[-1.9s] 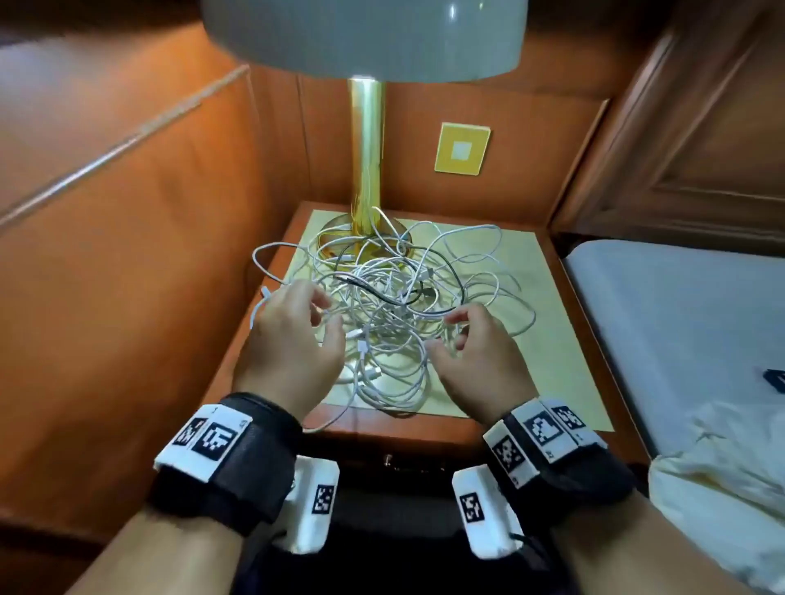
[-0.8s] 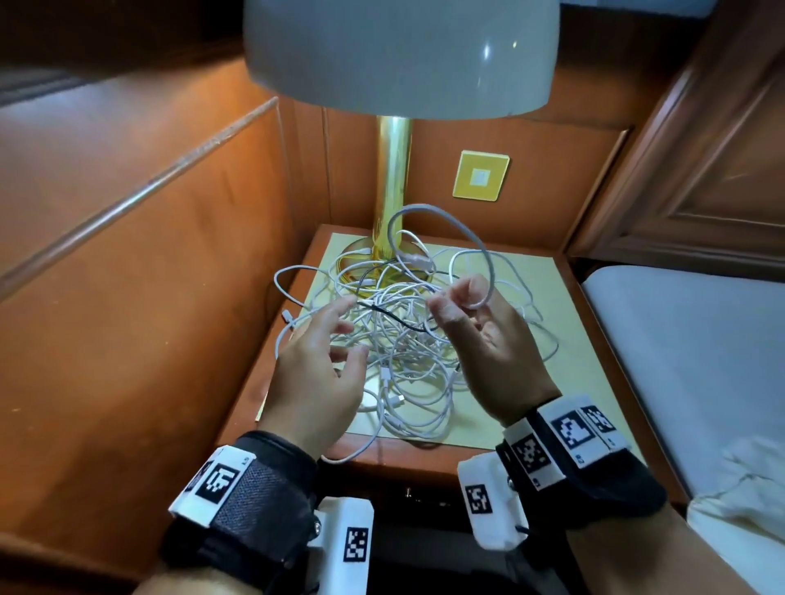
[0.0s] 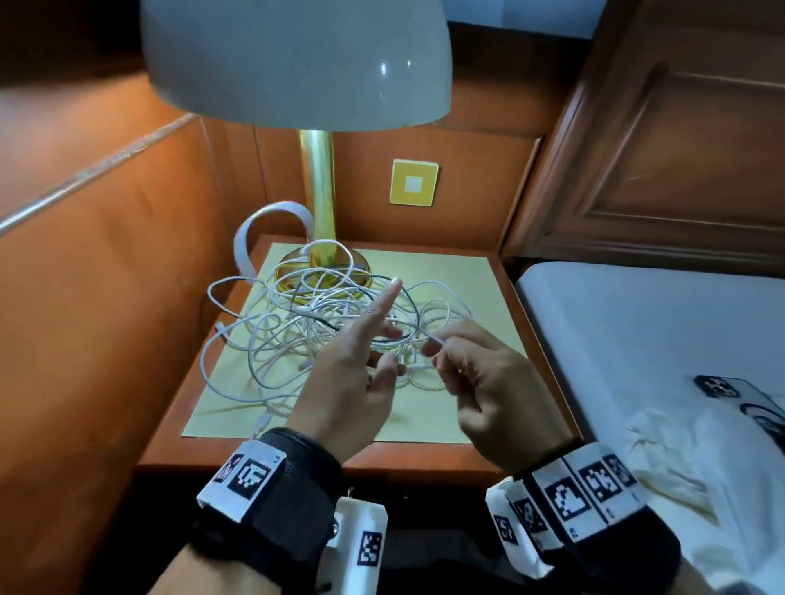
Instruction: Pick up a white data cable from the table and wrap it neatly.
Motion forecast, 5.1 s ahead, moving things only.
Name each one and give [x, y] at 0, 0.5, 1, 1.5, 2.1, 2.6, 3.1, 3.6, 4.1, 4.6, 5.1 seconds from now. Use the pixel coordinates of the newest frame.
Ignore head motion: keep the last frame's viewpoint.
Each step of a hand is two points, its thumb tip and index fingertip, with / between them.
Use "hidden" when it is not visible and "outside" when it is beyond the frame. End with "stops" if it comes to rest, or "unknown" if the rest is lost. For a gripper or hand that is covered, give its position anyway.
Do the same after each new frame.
white data cable: [429, 336] [418, 323] [349, 336] [392, 375] [452, 349] [457, 384] [488, 369] outside [460, 578] [470, 375] [503, 358]
left hand: [390, 356]/[404, 283] [316, 337]/[318, 332] [299, 338]/[339, 318] [343, 339]/[383, 331] [343, 333]/[377, 318] [401, 408]/[460, 400] [381, 360]/[357, 276] [451, 534]/[480, 422] [430, 452]/[442, 443] [409, 338]/[413, 379] [419, 377]/[423, 379]
right hand: [468, 385]/[459, 389] [541, 352]/[527, 336] [399, 386]/[415, 303] [376, 386]/[363, 407] [455, 339]/[456, 325] [423, 341]/[409, 346] [508, 322]/[479, 330] [554, 557]/[532, 548] [506, 581]/[490, 539] [531, 430]/[546, 476] [632, 382]/[605, 369]

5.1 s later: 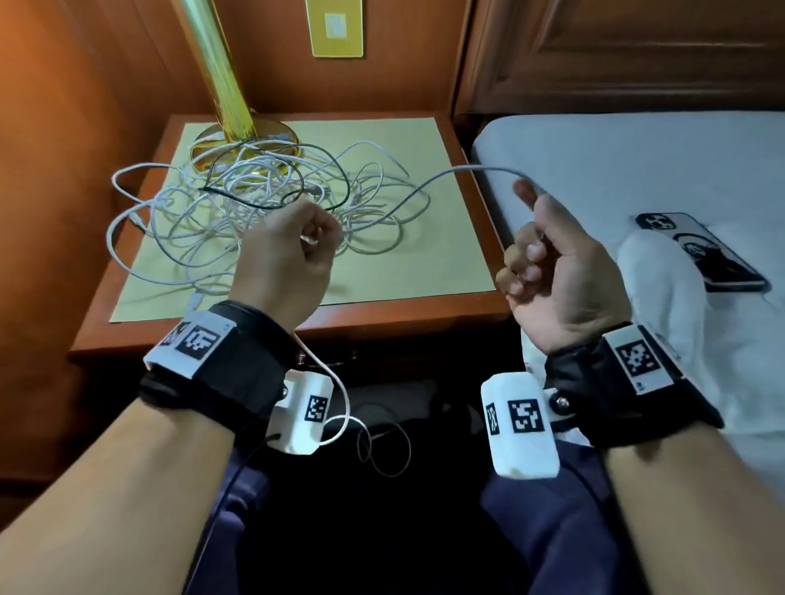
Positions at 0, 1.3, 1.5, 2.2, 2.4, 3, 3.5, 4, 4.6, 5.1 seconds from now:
white data cable: [411, 194] [418, 267] [416, 292] [415, 269] [412, 273] [414, 266] [379, 261] [394, 173] [359, 258] [350, 263]
left hand: [331, 230]/[335, 231] [395, 258]/[403, 253] [407, 262]/[415, 257] [396, 248]/[412, 233] [393, 249]/[410, 238] [390, 247]/[406, 239] [366, 229]/[378, 221] [265, 212]/[271, 204] [340, 272]/[350, 275] [333, 256]/[330, 253]
right hand: [539, 198]/[513, 190] [432, 291]/[407, 271] [430, 289]/[421, 279] [443, 253]/[421, 259] [435, 272]/[410, 271] [427, 275]/[437, 275] [401, 258]/[381, 274] [460, 181]/[438, 194] [387, 222]/[377, 240] [380, 220]/[371, 244]

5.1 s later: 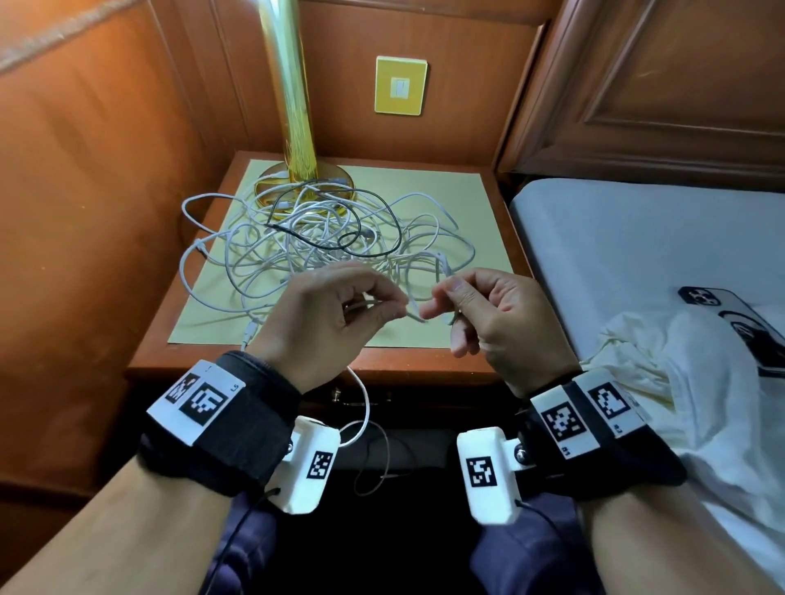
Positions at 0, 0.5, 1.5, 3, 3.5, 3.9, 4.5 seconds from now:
white data cable: [417, 317] [403, 313] [398, 317] [437, 247] [405, 298] [394, 301] [411, 294]
left hand: [403, 309]/[399, 305] [406, 308]/[390, 270] [379, 286]/[378, 280] [362, 295]/[362, 279] [392, 288]/[366, 230] [380, 302]/[372, 262] [376, 285]/[366, 288]
right hand: [450, 278]/[438, 300] [424, 297]/[422, 323] [422, 278]/[419, 317] [488, 239]/[466, 270] [431, 265]/[427, 301] [420, 267]/[406, 304] [447, 250]/[436, 284]

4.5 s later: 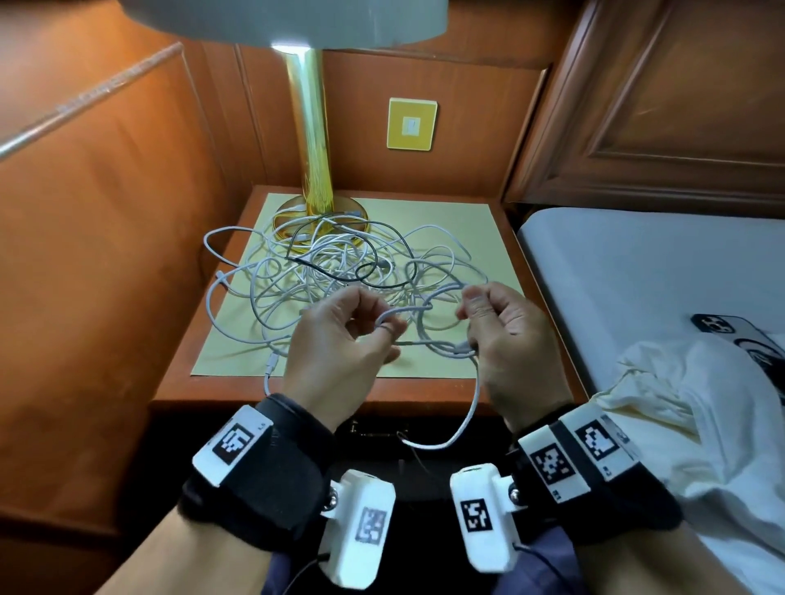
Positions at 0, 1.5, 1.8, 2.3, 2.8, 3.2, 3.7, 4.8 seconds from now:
white data cable: [435, 329] [455, 425] [492, 373] [552, 356] [563, 366] [451, 436] [408, 425] [434, 385]
left hand: [401, 319]/[392, 323] [185, 409]/[121, 444] [251, 385]/[165, 412] [266, 372]/[192, 361] [174, 390]/[182, 392] [392, 513]/[401, 516] [356, 457]/[361, 441] [350, 429]/[355, 397]
right hand: [471, 286]/[460, 318] [533, 369]/[517, 412] [562, 324]/[545, 334] [617, 304]/[595, 318] [653, 309]/[618, 327] [481, 361]/[470, 392] [424, 368]/[414, 394] [504, 348]/[517, 383]

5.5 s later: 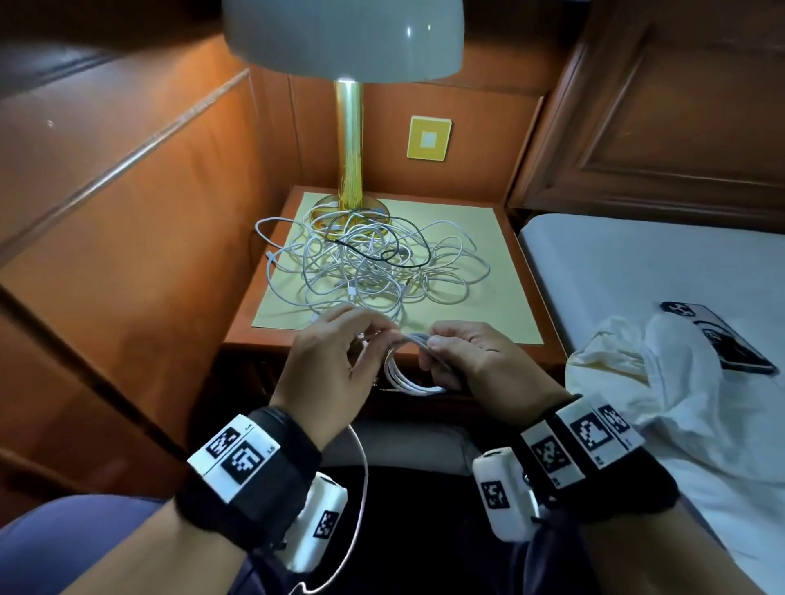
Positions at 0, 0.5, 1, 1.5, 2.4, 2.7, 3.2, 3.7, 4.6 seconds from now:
white data cable: [408, 364] [408, 355] [418, 336] [440, 318] [438, 355] [437, 350] [496, 296] [457, 295] [424, 364]
left hand: [395, 327]/[391, 332] [390, 326]/[415, 311] [376, 313]/[382, 306] [392, 322]/[393, 286] [418, 333]/[404, 341] [394, 313]/[394, 317] [383, 339]/[389, 343] [420, 366]/[424, 371] [397, 326]/[394, 328]
right hand: [431, 338]/[429, 369] [431, 314]/[437, 353] [459, 287]/[463, 332] [495, 280]/[488, 317] [447, 323]/[453, 362] [446, 308]/[471, 349] [536, 272]/[518, 293] [463, 296]/[458, 317] [434, 314]/[454, 356]

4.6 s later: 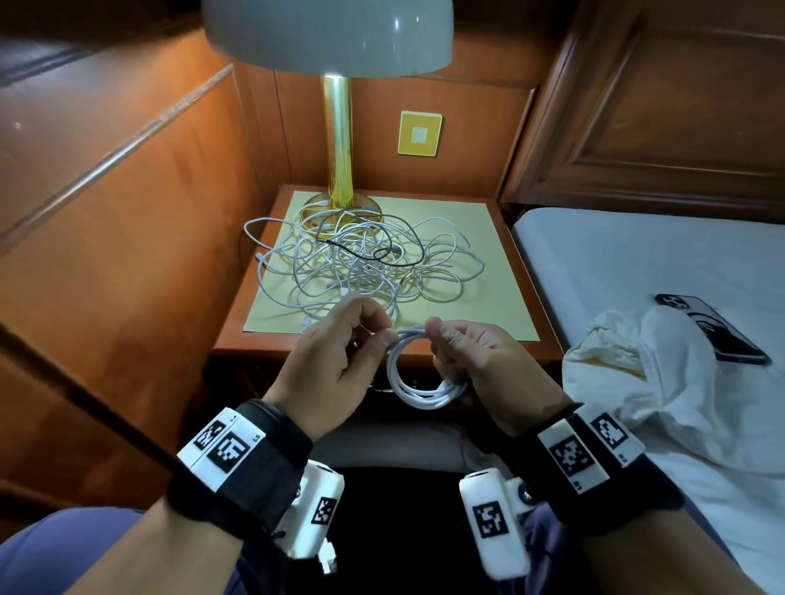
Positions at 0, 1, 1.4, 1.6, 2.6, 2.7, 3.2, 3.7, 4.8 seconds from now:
white data cable: [421, 368] [413, 354] [398, 351] [400, 343] [430, 336] [424, 337] [417, 322] [412, 325] [419, 309]
left hand: [392, 330]/[388, 331] [399, 335]/[402, 334] [390, 333]/[410, 315] [400, 356]/[400, 322] [405, 331]/[406, 324] [399, 326]/[409, 323] [381, 321]/[383, 318] [397, 324]/[404, 323] [395, 328]/[391, 307]
right hand: [429, 317]/[450, 360] [424, 303]/[418, 350] [411, 309]/[412, 344] [414, 307]/[414, 341] [458, 284]/[461, 326] [456, 282]/[457, 325] [449, 279]/[444, 326] [445, 272]/[446, 313] [450, 265]/[433, 312]

